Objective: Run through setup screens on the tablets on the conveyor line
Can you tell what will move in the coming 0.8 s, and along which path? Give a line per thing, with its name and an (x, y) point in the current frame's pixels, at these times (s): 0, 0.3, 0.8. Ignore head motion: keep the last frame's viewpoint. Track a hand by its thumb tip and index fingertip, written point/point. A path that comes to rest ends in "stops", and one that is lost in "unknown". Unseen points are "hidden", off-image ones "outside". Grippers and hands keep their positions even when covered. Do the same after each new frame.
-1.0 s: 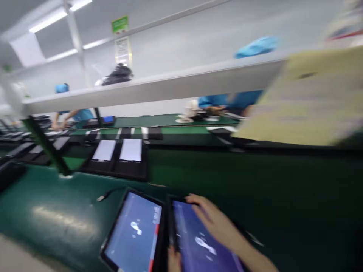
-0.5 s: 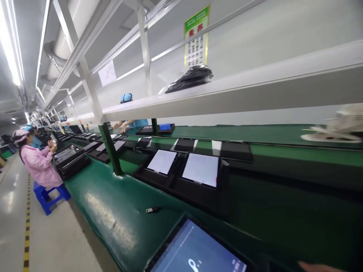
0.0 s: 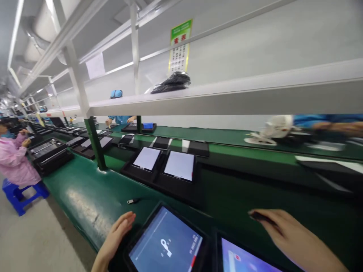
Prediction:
left hand: (132, 227)/(138, 219) (144, 232)/(147, 226) (148, 250)/(143, 223)
right hand: (266, 221)/(253, 217) (230, 208)/(217, 204) (168, 197)/(174, 204)

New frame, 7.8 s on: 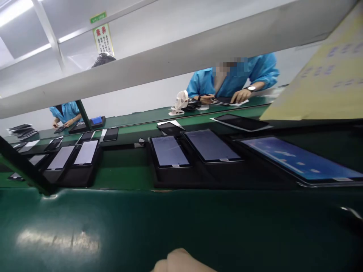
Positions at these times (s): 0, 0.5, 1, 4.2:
black-framed tablet: (61, 157) (61, 157) (72, 156) outside
black-framed tablet: (86, 153) (86, 153) (100, 149) (177, 246)
black foam tray: (71, 162) (72, 161) (83, 160) (226, 265)

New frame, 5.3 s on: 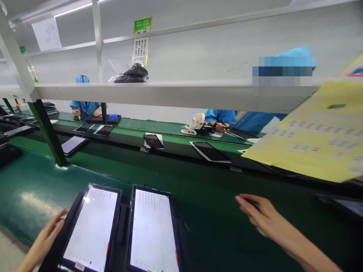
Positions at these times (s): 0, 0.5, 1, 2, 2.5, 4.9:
black-framed tablet: (92, 228) (149, 230) (151, 229) (153, 231) (153, 232) (152, 227)
left hand: (62, 217)/(65, 208) (118, 229)/(123, 218) (137, 253)/(131, 227) (145, 256)/(132, 218) (146, 258)/(131, 218) (134, 228)/(133, 206)
right hand: (236, 197)/(241, 198) (188, 189)/(182, 188) (136, 183)/(132, 183) (140, 182)/(141, 184) (141, 183)/(141, 186) unknown

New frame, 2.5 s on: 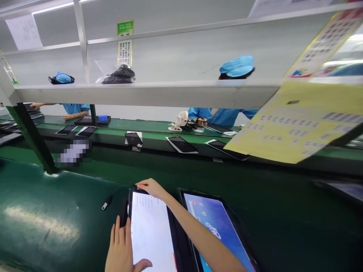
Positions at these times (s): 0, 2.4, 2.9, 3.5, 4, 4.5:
black-framed tablet: (152, 233) (151, 228) (131, 228) (132, 225) stops
black-framed tablet: (216, 231) (216, 231) (216, 231) (206, 234) stops
left hand: (148, 262)/(130, 222) (134, 233)/(131, 210) (112, 235)/(111, 226) (119, 218)/(113, 211) (127, 211)/(111, 195) (130, 211)/(114, 194)

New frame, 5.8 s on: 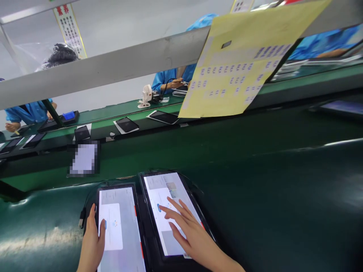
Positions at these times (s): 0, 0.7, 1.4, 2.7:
left hand: (101, 218)/(93, 207) (101, 218)/(93, 207) (99, 219)/(93, 208) (118, 226)/(95, 205)
right hand: (173, 224)/(160, 213) (172, 224)/(158, 210) (191, 207)/(188, 199) (183, 200)/(194, 199)

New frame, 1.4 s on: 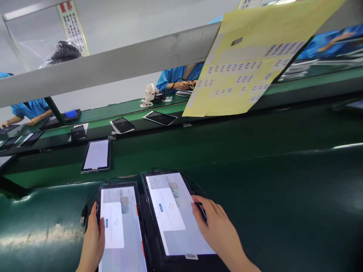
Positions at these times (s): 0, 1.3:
left hand: (101, 217)/(94, 205) (119, 224)/(96, 203)
right hand: (194, 207)/(191, 199) (186, 200)/(197, 199)

